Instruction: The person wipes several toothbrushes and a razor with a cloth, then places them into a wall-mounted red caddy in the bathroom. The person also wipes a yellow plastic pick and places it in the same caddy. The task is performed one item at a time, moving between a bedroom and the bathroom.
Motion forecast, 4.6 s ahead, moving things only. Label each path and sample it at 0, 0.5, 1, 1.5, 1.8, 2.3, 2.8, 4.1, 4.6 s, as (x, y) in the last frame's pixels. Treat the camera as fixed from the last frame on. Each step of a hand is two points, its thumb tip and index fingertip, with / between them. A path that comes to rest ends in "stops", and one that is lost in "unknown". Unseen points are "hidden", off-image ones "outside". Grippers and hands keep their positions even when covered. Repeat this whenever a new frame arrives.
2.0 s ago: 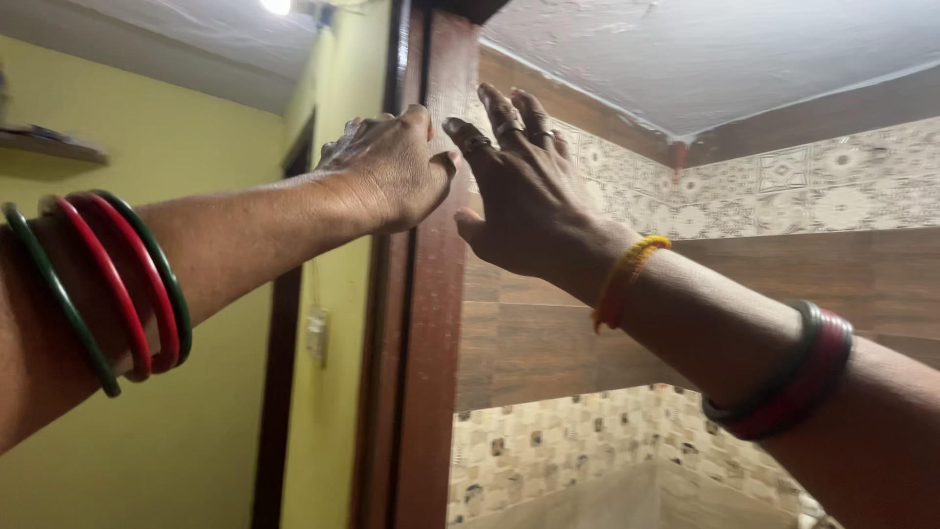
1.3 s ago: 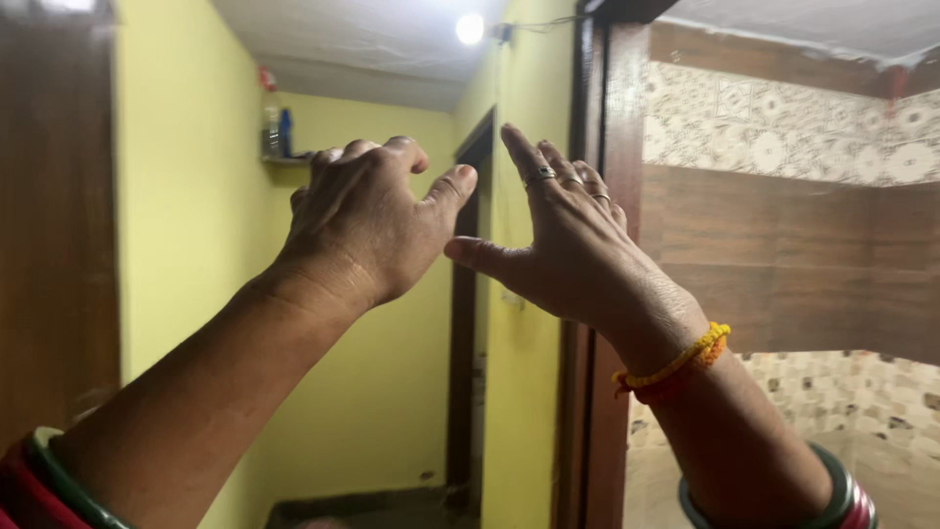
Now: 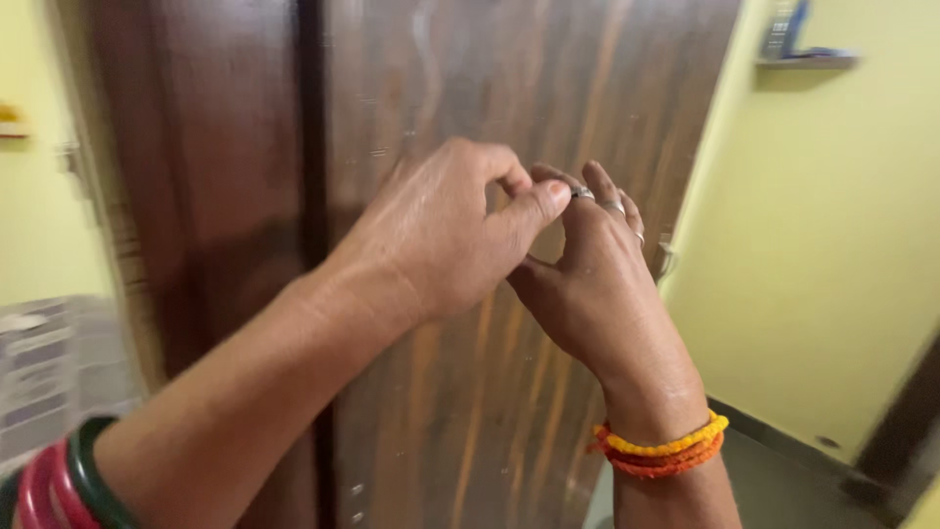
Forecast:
left hand: (561, 194)/(524, 213) (22, 161)/(19, 208) outside outside outside outside outside (3, 477)/(49, 488) outside
right hand: (492, 243)/(517, 185) outside/(26, 163) outside outside outside outside outside outside (178, 397)/(158, 405)

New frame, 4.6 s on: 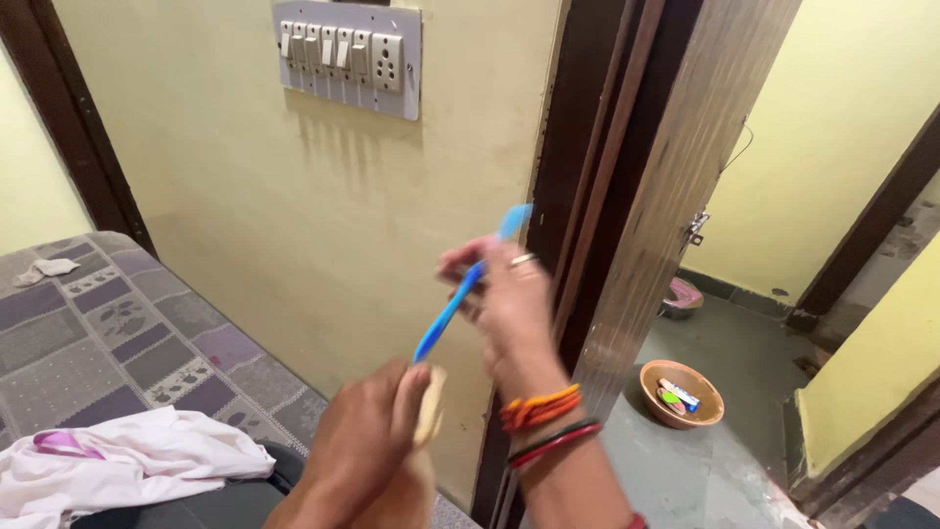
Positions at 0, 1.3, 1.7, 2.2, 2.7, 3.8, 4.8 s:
blue toothbrush: (468, 285) (345, 297) (324, 326) (342, 276) (414, 291) (425, 285) (326, 305)
pale yellow cloth: (416, 448) (370, 452) (320, 402) (350, 432) (376, 438) (359, 465) (309, 383)
left hand: (416, 378)/(410, 392) (365, 297)/(373, 293) (320, 239)/(335, 250) (366, 281)/(384, 292) (419, 316)/(415, 326) (411, 323)/(405, 340) (308, 191)/(323, 249)
right hand: (494, 240)/(473, 250) (379, 330)/(371, 341) (354, 350)/(348, 351) (416, 291)/(408, 295) (446, 259)/(422, 271) (471, 253)/(456, 252) (355, 303)/(336, 325)

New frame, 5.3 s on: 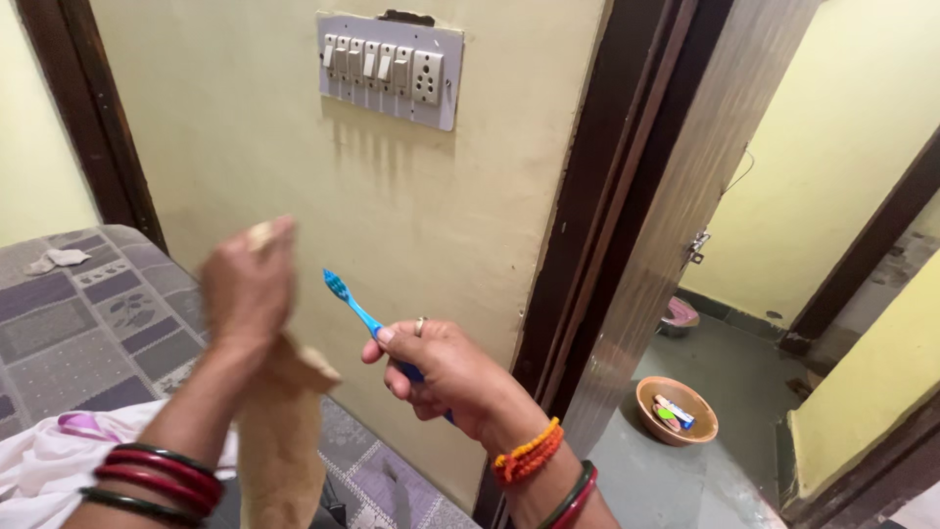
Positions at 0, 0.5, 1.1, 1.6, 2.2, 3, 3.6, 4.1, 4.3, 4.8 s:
blue toothbrush: (380, 335) (400, 327) (521, 307) (804, 264) outside outside outside outside outside outside
pale yellow cloth: (282, 419) (247, 488) hidden hidden hidden hidden hidden hidden hidden hidden
left hand: (290, 221)/(281, 250) (336, 312)/(341, 339) (529, 266)/(549, 268) (875, 251)/(863, 239) outside outside outside outside outside unknown
right hand: (384, 330)/(373, 359) (400, 325)/(384, 332) (543, 318)/(526, 336) (816, 298)/(805, 290) outside outside outside outside outside unknown

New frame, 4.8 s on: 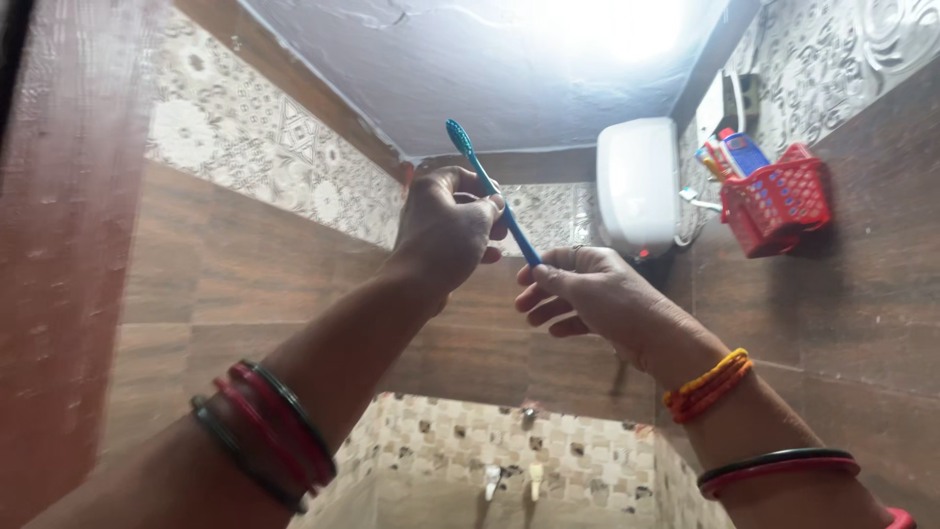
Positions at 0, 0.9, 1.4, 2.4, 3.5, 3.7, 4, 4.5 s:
blue toothbrush: (499, 203) (647, 111) (741, 127) (756, 169) (737, 187) stops
left hand: (496, 198)/(496, 198) (633, 105)/(632, 108) (753, 137)/(750, 143) (730, 149)/(737, 143) (692, 188)/(676, 193) (657, 221)/(638, 226) (586, 185)/(567, 192) (364, 150)/(325, 140)
right hand: (537, 269)/(527, 285) (794, 166)/(833, 66) (829, 189)/(836, 128) (832, 192)/(839, 131) (783, 182)/(844, 99) (756, 143)/(853, 89) (607, 168)/(662, 114) (363, 263)/(374, 190)

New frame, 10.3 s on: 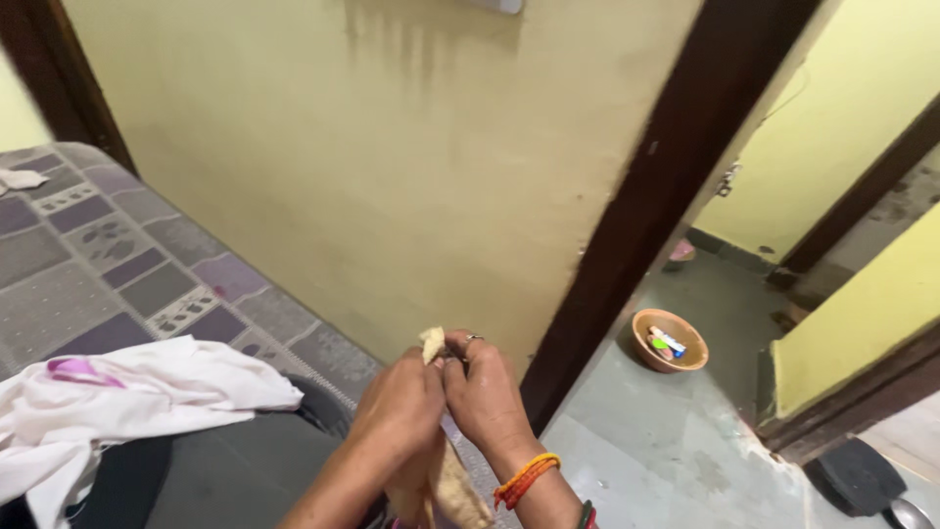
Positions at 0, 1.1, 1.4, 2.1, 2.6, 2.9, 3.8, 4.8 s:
pale yellow cloth: (438, 463) (444, 323) (499, 266) (417, 370) (450, 397) (446, 381) (447, 406) (456, 346)
black-handled razor: hidden (496, 283) (486, 290) (457, 307) (491, 376) (488, 326) (493, 338) (517, 271)
left hand: (437, 357)/(428, 365) (402, 245)/(429, 252) (479, 257)/(481, 285) (425, 241)/(438, 261) (482, 300)/(479, 289) (474, 323)/(483, 287) (466, 328)/(483, 308) (453, 303)/(452, 294)
right hand: (447, 354)/(438, 338) (488, 295)/(481, 300) (463, 324)/(462, 321) (456, 320)/(439, 310) (473, 342)/(465, 337) (484, 343)/(480, 332) (493, 331)/(485, 333) (523, 279)/(509, 272)

